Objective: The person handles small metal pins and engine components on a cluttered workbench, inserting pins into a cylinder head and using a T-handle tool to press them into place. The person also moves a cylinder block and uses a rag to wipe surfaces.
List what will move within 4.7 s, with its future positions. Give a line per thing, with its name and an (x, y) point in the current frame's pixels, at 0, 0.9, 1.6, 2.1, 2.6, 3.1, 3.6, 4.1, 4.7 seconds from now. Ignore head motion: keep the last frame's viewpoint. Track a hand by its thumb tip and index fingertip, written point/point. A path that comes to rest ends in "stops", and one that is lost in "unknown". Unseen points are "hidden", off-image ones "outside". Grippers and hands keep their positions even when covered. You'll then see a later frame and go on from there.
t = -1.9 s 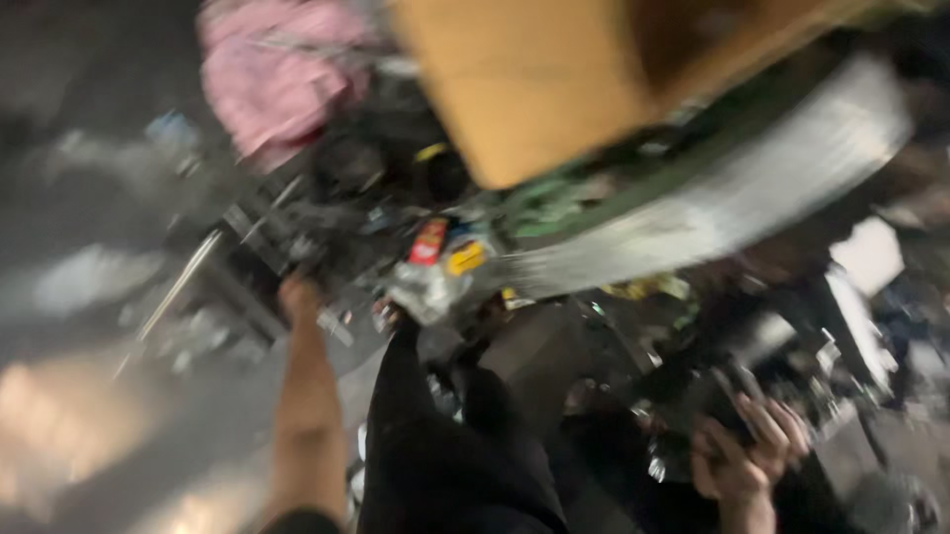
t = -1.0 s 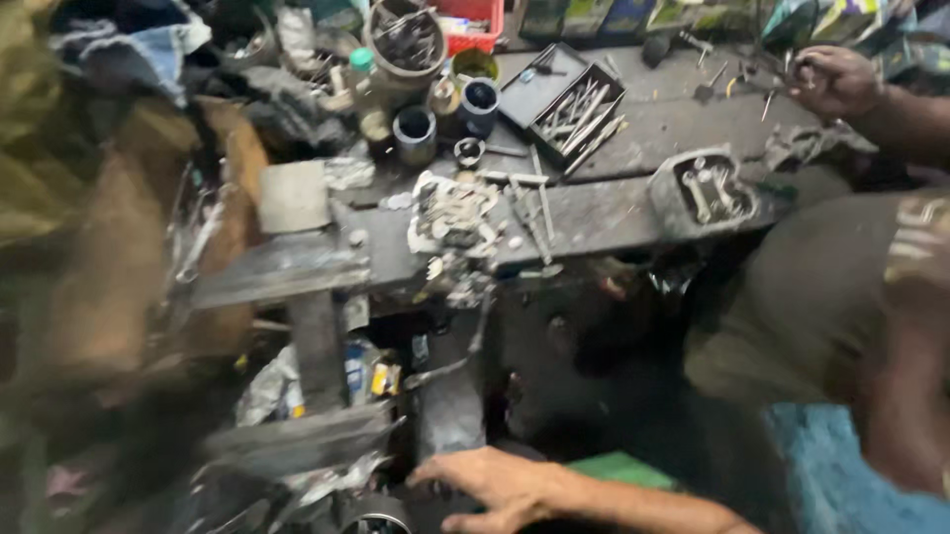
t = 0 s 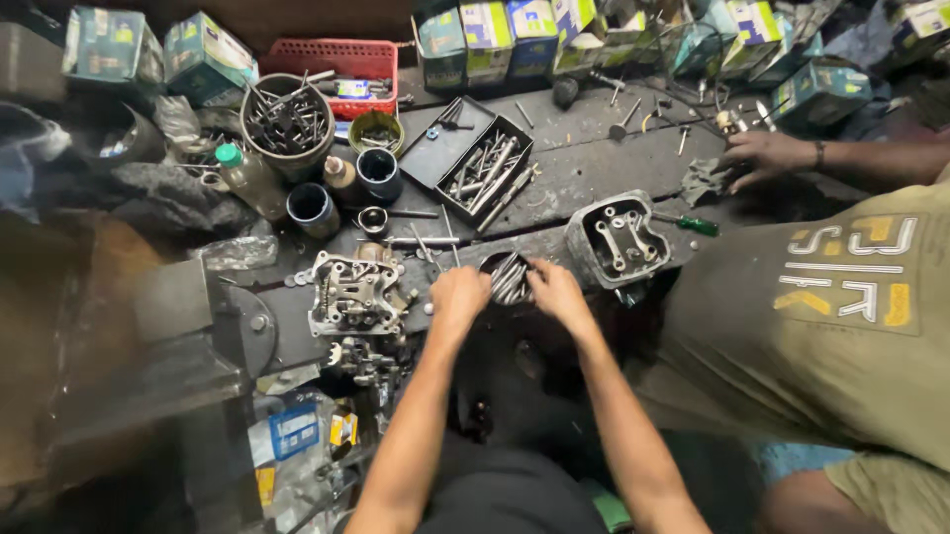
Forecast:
small round metal tin of pins: (508, 279) (505, 259) stops
bunch of steel pins: hidden hidden (494, 302) (477, 312) (457, 296) (461, 311) (453, 309) (458, 304) (465, 307)
left hand: (484, 274)/(473, 283) (479, 274)/(476, 271) (489, 309)/(495, 307) (477, 300)/(481, 297) (447, 277)/(464, 284) (428, 286)/(464, 286) (434, 280)/(466, 280) (455, 282)/(465, 303) (451, 270)/(468, 281)
right hand: (527, 272)/(524, 261) (538, 258)/(526, 248) (513, 279)/(498, 259) (522, 253)/(519, 240) (519, 285)/(505, 249) (501, 284)/(495, 269) (518, 239)/(518, 226) (517, 253)/(515, 243) (510, 250)/(511, 249)

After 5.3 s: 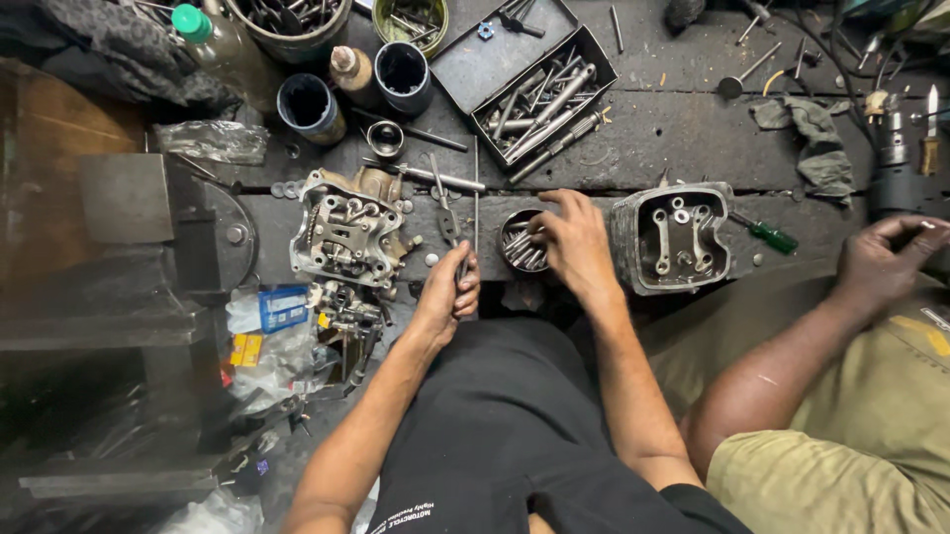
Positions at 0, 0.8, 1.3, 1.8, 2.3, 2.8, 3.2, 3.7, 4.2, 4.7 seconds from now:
right hand: (537, 236)/(535, 225) (554, 244)/(553, 234) (520, 240)/(521, 226) (529, 241)/(533, 225) (547, 237)/(533, 222) (543, 234)/(534, 221) (523, 280)/(511, 269) (543, 247)/(541, 228) (525, 249)/(536, 235) (512, 242)/(515, 234)

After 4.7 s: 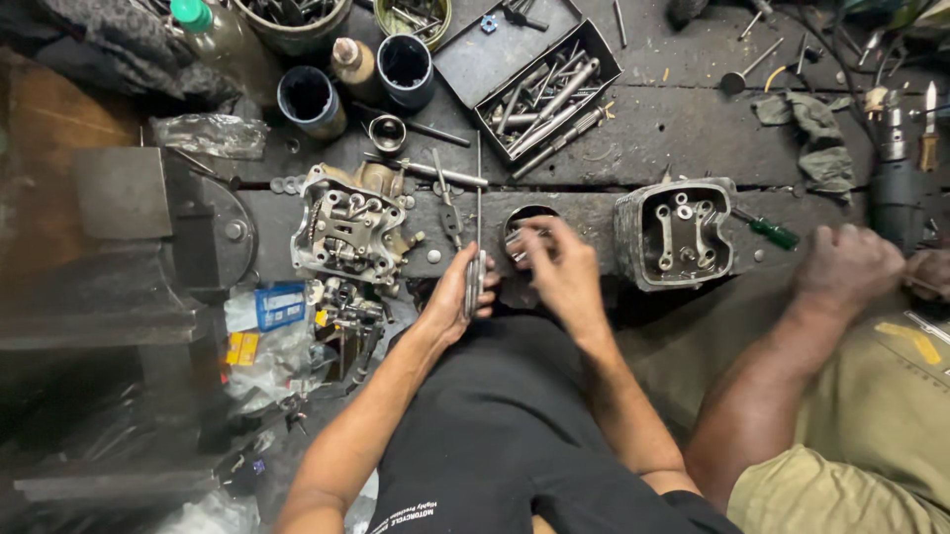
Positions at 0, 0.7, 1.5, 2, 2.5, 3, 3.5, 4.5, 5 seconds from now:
left hand: (470, 247)/(491, 267) (466, 255)/(471, 273) (468, 252)/(474, 269) (482, 254)/(497, 273) (468, 250)/(477, 264) (477, 249)/(498, 259) (482, 254)/(490, 270) (473, 251)/(483, 266) (455, 252)/(476, 265)
right hand: (521, 237)/(523, 229) (543, 247)/(554, 228) (557, 231)/(562, 222) (519, 251)/(519, 237) (539, 244)/(552, 232) (531, 267)/(534, 254) (524, 249)/(520, 226) (567, 211)/(562, 209) (473, 289)/(471, 257)

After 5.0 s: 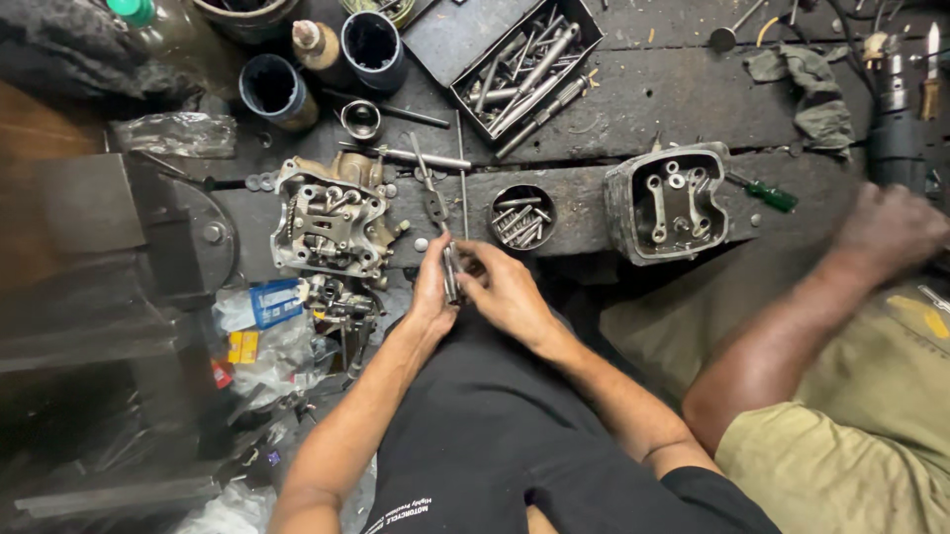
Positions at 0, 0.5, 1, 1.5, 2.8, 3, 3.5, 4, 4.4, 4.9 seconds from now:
bunch of steel pins: (451, 274) (453, 271) (456, 281) (450, 309) (457, 331) (457, 329) (460, 325) (452, 325) (456, 324) (460, 324)
left hand: (442, 235)/(464, 247) (450, 233)/(466, 256) (443, 236)/(460, 252) (421, 261)/(438, 281) (425, 265)/(438, 303) (426, 263)/(442, 300) (431, 262)/(446, 296) (417, 263)/(430, 301) (418, 266)/(433, 302) (429, 266)/(440, 304)
right hand: (459, 274)/(456, 241) (543, 216)/(540, 194) (548, 214)/(543, 197) (544, 271)/(544, 254) (531, 304)/(533, 286) (531, 303)/(533, 287) (531, 304)/(532, 291) (561, 274)/(557, 262) (546, 274)/(552, 226) (526, 287)/(544, 222)

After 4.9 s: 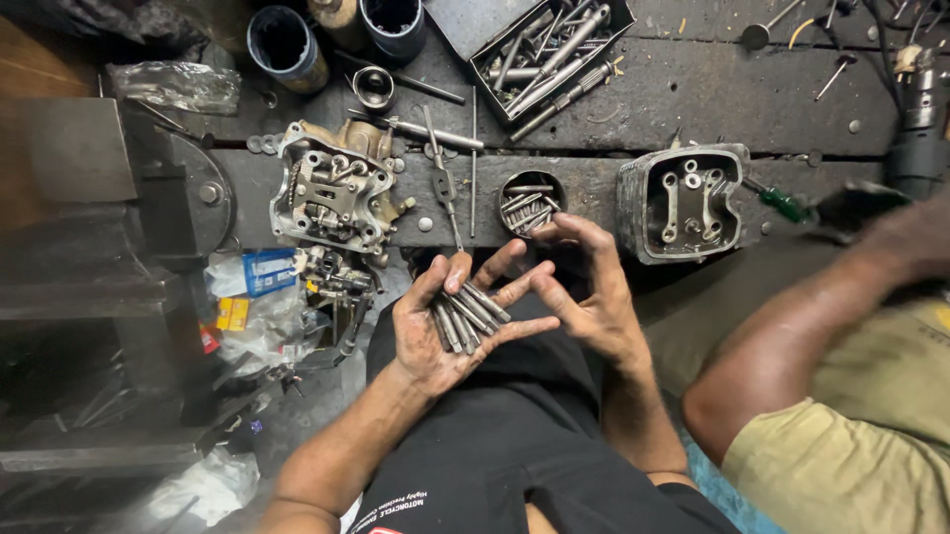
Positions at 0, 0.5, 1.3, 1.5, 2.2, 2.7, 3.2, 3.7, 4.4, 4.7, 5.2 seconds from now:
bunch of steel pins: (466, 316) (453, 300) (447, 281) (470, 273) (460, 274) (455, 273) (458, 269) (466, 269) (466, 280) (455, 270) (459, 274)
left hand: (437, 253)/(446, 294) (425, 244)/(438, 273) (449, 237)/(455, 248) (473, 227)/(485, 239) (464, 233)/(480, 249) (453, 224)/(466, 228) (454, 223)/(468, 233) (454, 217)/(482, 231) (476, 236)/(492, 250) (459, 226)/(473, 248) (459, 228)/(474, 246)
right hand: (534, 280)/(559, 215) (607, 219)/(625, 188) (560, 215)/(555, 205) (541, 259)/(527, 245) (564, 242)/(530, 225) (556, 243)/(536, 217) (562, 205)/(561, 192) (496, 244)/(498, 235) (536, 215)/(533, 210) (549, 206)/(550, 185) (577, 205)/(578, 198)

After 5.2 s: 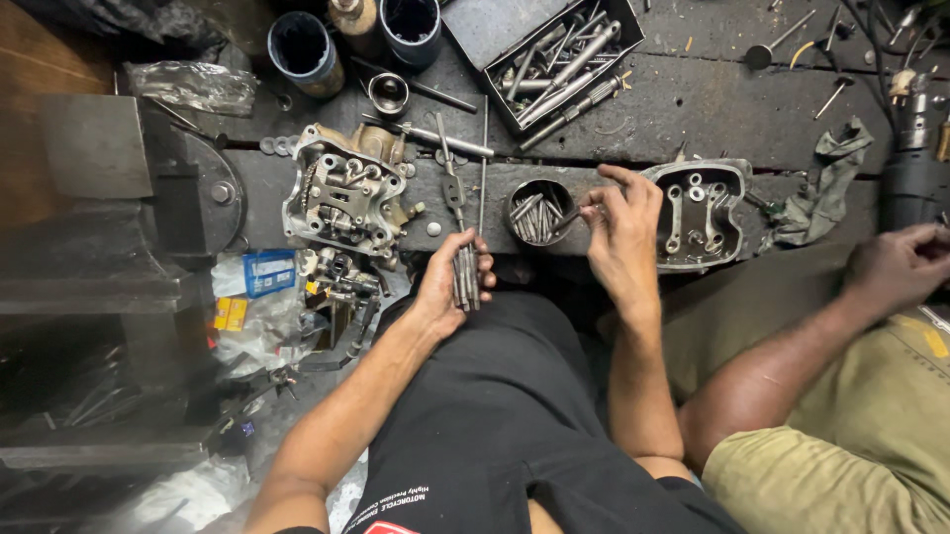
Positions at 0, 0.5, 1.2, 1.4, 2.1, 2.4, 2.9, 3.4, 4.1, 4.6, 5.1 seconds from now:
left hand: (467, 232)/(481, 250) (490, 242)/(499, 266) (451, 223)/(505, 231) (458, 223)/(502, 237) (467, 227)/(492, 245) (475, 232)/(489, 243) (477, 230)/(495, 241) (484, 235)/(499, 249) stops
right hand: (586, 212)/(586, 205) (543, 220)/(536, 210) (555, 224)/(554, 212) (536, 246)/(532, 235) (582, 209)/(580, 190) (538, 221)/(537, 198) (553, 208)/(562, 201) (505, 263)/(511, 256) (572, 232)/(565, 217) (613, 230)/(586, 212) (564, 236)/(562, 201)

